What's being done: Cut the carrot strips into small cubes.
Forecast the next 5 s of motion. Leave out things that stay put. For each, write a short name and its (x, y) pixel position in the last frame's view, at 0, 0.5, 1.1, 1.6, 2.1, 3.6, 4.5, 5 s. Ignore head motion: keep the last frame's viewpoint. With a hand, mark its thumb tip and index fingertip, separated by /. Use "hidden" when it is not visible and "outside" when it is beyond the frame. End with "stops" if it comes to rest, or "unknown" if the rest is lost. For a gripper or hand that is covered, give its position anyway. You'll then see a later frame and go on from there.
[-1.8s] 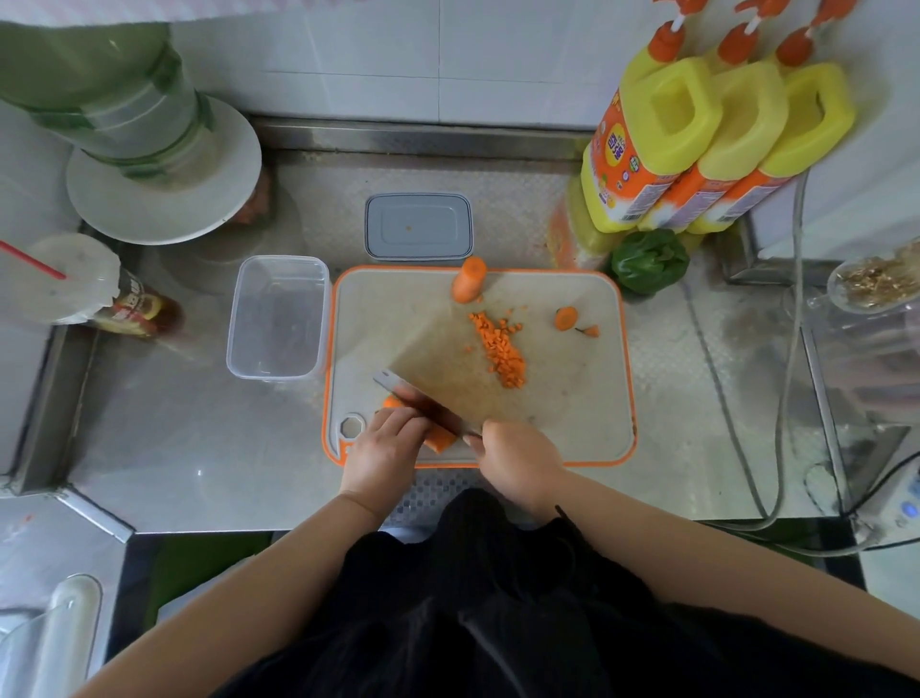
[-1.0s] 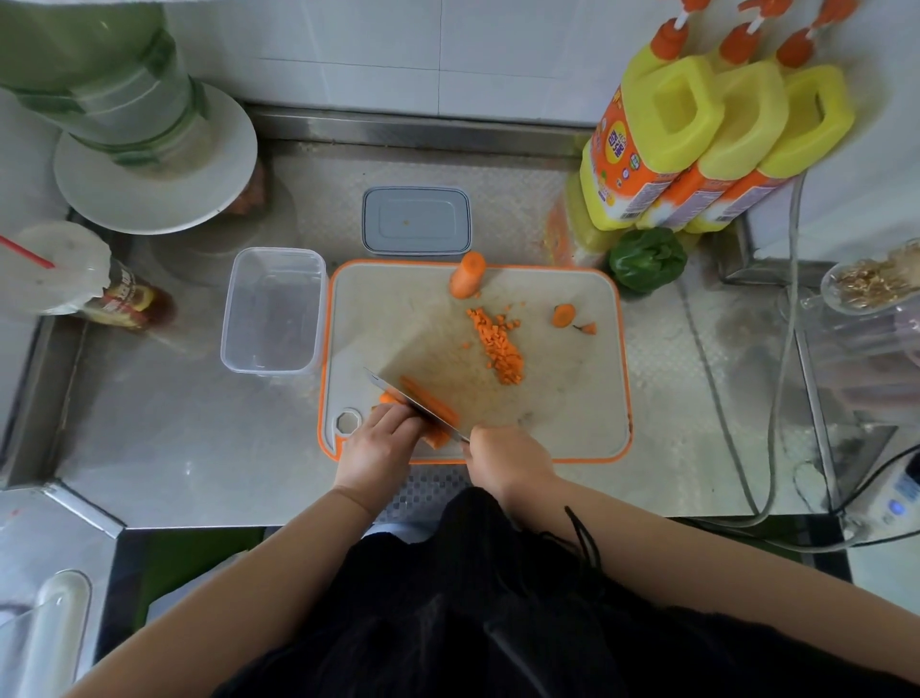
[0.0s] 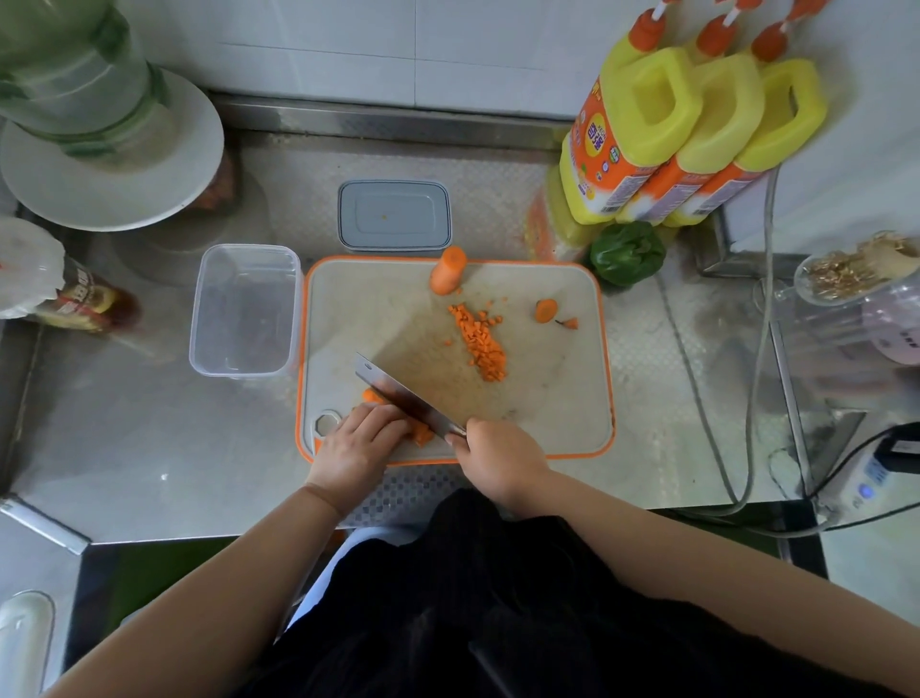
steel cleaver with black handle: (421, 406) (421, 394) (425, 400) (425, 400) (413, 393) (422, 381) (423, 401) (413, 401)
bunch of orange carrot strips: (400, 416) (404, 411) (403, 410) (405, 412) (405, 412) (405, 409) (412, 405) (413, 401)
left hand: (392, 437)/(407, 419) (402, 425)/(415, 417) stops

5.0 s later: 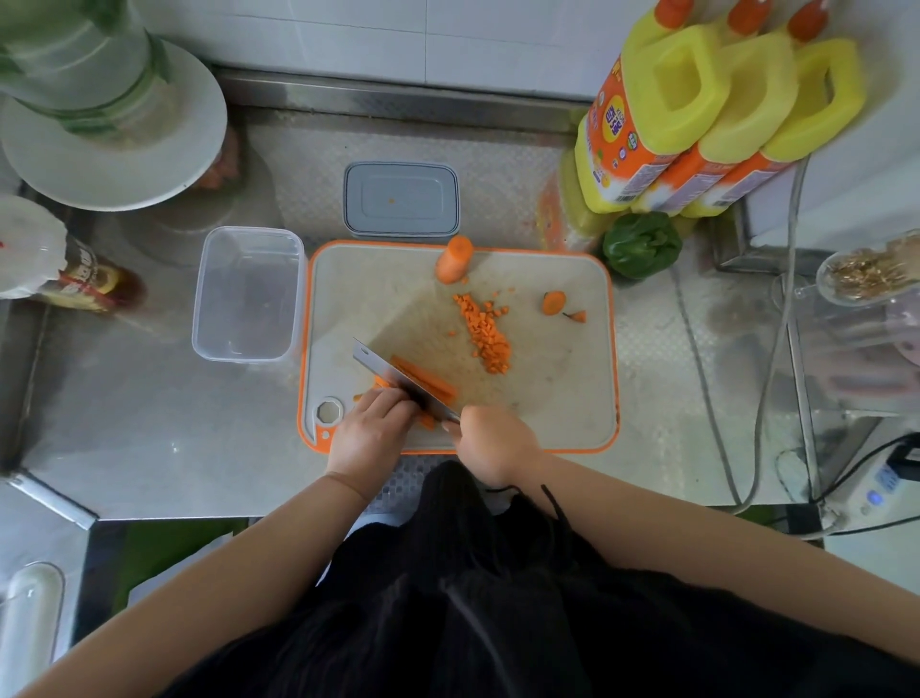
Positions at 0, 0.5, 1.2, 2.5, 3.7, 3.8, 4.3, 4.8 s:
steel cleaver with black handle: (415, 391) (424, 385) (411, 386) (414, 391) (407, 364) (418, 367) (446, 359) (445, 415)
bunch of orange carrot strips: (415, 391) (418, 397) (423, 391) (422, 391) (412, 394) (414, 395) (419, 390) (435, 391)
left hand: (405, 415)/(414, 408) (408, 412)/(409, 410) (397, 414)/(404, 407) (388, 414)/(398, 408) (384, 413)/(391, 410) (392, 410)/(392, 406) (391, 409)/(389, 371) (395, 379)/(411, 381)
right hand: (450, 422)/(470, 440) (455, 416)/(482, 439) (448, 429)/(462, 448) (447, 422)/(462, 437) (428, 400)/(447, 409) (438, 403)/(460, 424) (479, 389)/(499, 408) (462, 456)/(492, 431)

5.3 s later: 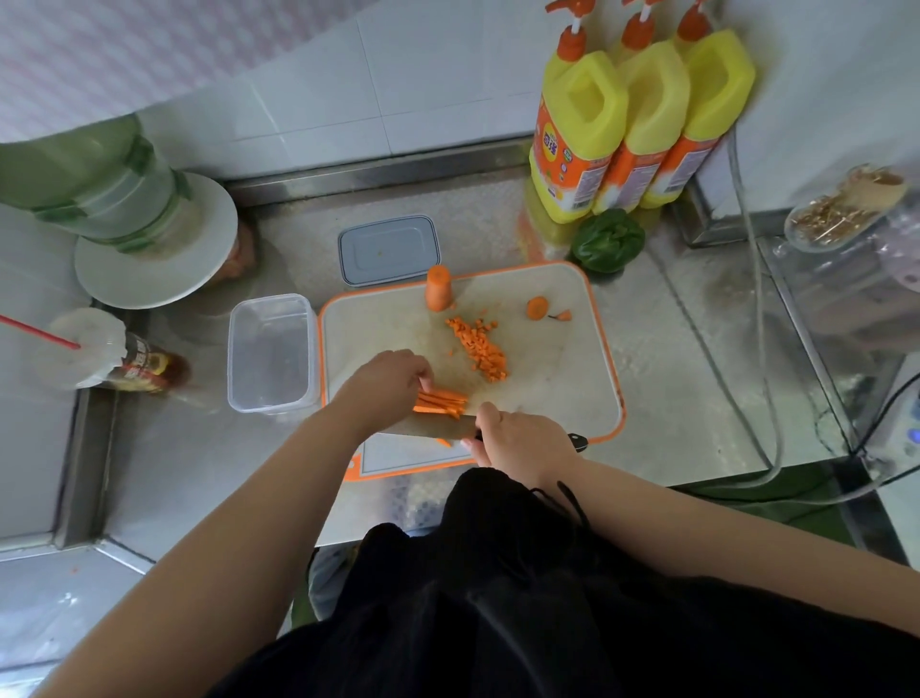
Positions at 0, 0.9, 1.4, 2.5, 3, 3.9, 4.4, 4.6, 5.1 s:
steel cleaver with black handle: (443, 427) (424, 442) (469, 360) (468, 359) (477, 351) (464, 366) (457, 376) (443, 379) (456, 368)
bunch of orange carrot strips: (437, 403) (434, 408) (431, 408) (436, 405) (453, 400) (428, 422) (431, 413) (428, 407) (433, 405)
left hand: (403, 378)/(427, 390) (423, 388)/(442, 387) (417, 425)/(411, 376) (444, 413)/(423, 394) (450, 426)/(459, 409) (403, 439)/(389, 420) (438, 424)/(421, 396) (436, 413)/(419, 393) (434, 399)/(432, 387)
right hand: (476, 462)/(500, 439) (452, 445)/(473, 424) (504, 388)/(518, 403) (504, 386)/(516, 402) (513, 380)/(523, 395) (498, 392)/(512, 409) (492, 398)/(501, 419) (479, 397)/(488, 417) (481, 396)/(497, 414)

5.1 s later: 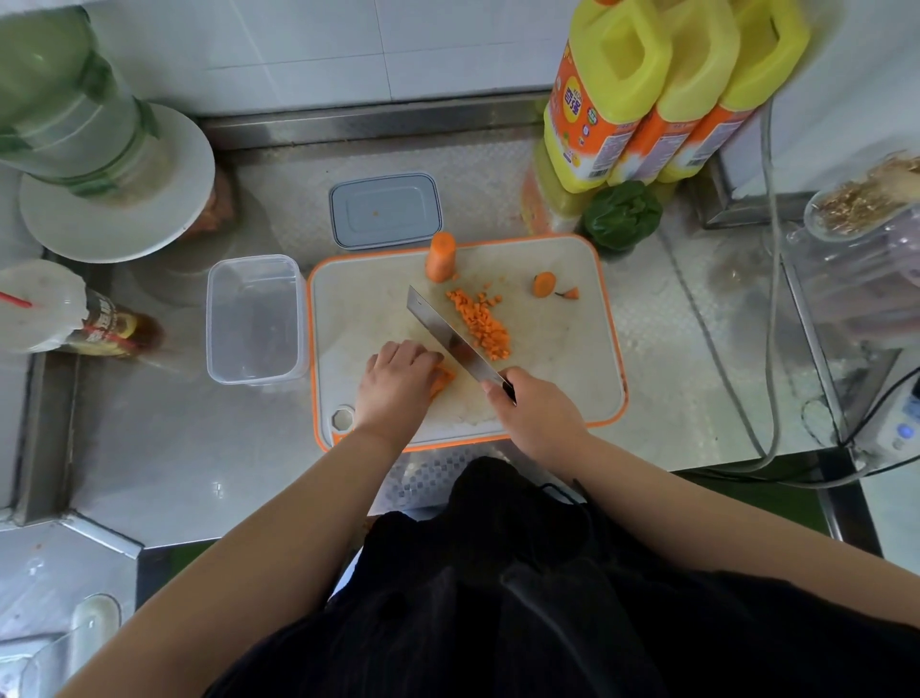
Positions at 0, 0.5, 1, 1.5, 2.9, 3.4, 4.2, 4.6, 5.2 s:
steel cleaver with black handle: (460, 347) (452, 354) (441, 366) (439, 357) (440, 372) (435, 375) (429, 381) (442, 366) (419, 386)
left hand: (432, 377)/(431, 364) (429, 381)/(420, 381) (436, 378)/(433, 378) (439, 377)/(436, 378) (429, 386)/(423, 389) (432, 384)/(430, 385) (428, 392)/(428, 391) (423, 392)/(422, 395) (424, 397)/(423, 397)
right hand: (487, 379)/(502, 397) (484, 384)/(502, 406) (480, 396)/(487, 397) (483, 397)/(488, 407) (479, 402)/(491, 414) (477, 411)/(485, 414) (484, 422)/(483, 424) (476, 401)/(492, 420) (468, 423)/(473, 425)

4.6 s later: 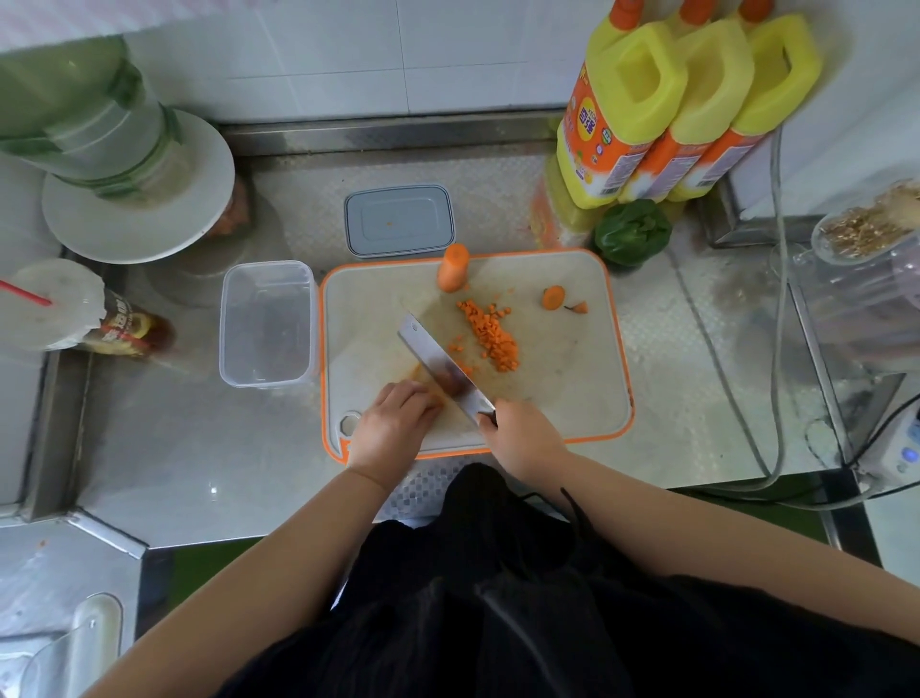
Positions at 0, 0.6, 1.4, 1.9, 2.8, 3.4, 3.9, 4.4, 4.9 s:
steel cleaver with black handle: (451, 376) (428, 394) (422, 396) (432, 396) (423, 404) (427, 379) (412, 413) (425, 383) (404, 414)
left hand: (432, 401)/(430, 403) (433, 405)/(431, 405) (428, 412)/(428, 411) (421, 416)/(419, 419) (419, 422)/(415, 427) (417, 422)/(419, 426) (408, 435)/(413, 432) stops
right hand: (484, 411)/(500, 431) (476, 433)/(480, 434) (477, 436)/(476, 437) (470, 424)/(486, 437) (466, 429)/(485, 445) (455, 415)/(471, 429) (461, 439)/(471, 439) (458, 413)/(474, 423) (462, 444)/(465, 451)

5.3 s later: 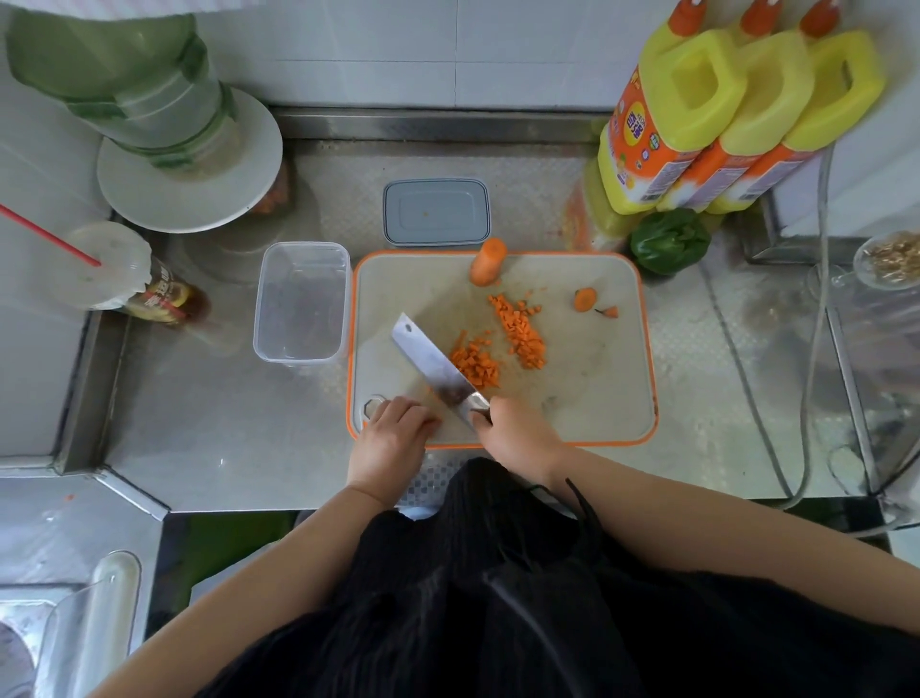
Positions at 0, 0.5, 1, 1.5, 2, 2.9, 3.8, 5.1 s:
steel cleaver with black handle: (444, 374) (419, 404) (436, 379) (422, 394) (429, 387) (472, 354) (506, 351) (560, 332)
bunch of orange carrot strips: (470, 368) (465, 375) (468, 371) (463, 375) (465, 372) (456, 383) (518, 337) (522, 339)
left hand: (429, 418)/(428, 422) (427, 423)/(424, 429) (424, 428)/(423, 425) (416, 436)/(426, 425) (412, 437)/(420, 426) (410, 409)/(427, 392) (407, 376)/(418, 368) (474, 306)/(483, 303)
right hand: (472, 411)/(486, 424) (478, 435)/(480, 438) (471, 409)/(490, 423) (471, 427)/(477, 435) (466, 419)/(488, 437) (501, 396)/(520, 414) (531, 387)/(547, 411) (579, 379)/(601, 404)

